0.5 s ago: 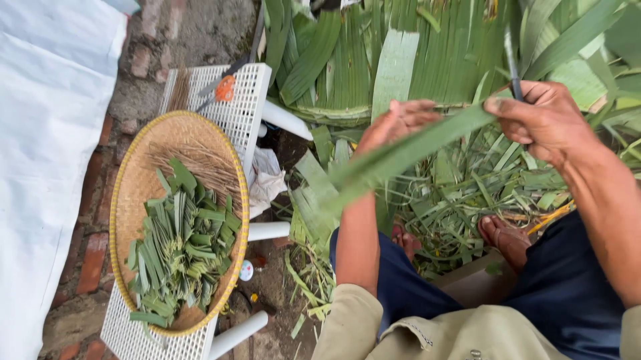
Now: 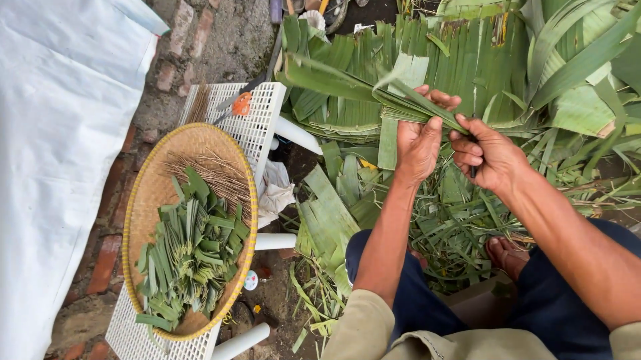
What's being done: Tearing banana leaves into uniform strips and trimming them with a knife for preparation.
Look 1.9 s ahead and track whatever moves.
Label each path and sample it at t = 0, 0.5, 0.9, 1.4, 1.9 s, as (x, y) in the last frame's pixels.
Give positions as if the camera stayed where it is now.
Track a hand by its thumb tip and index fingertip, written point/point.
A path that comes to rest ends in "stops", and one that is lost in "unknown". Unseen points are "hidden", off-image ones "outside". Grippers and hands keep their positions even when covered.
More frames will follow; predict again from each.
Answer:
bundle of green banana leaf strips: (386, 94) (374, 101) (376, 112) (365, 114) (443, 118)
black-handled knife: (473, 160) (456, 123) (469, 152) (448, 119) (489, 94)
left hand: (439, 120)/(430, 88) (404, 114)/(397, 90) (386, 114)/(388, 97) (387, 116)/(388, 105) (462, 146)/(457, 122)
right hand: (458, 118)/(466, 125) (460, 112)/(449, 134) (474, 138)/(455, 153) (453, 132)/(448, 147) (453, 110)/(460, 105)

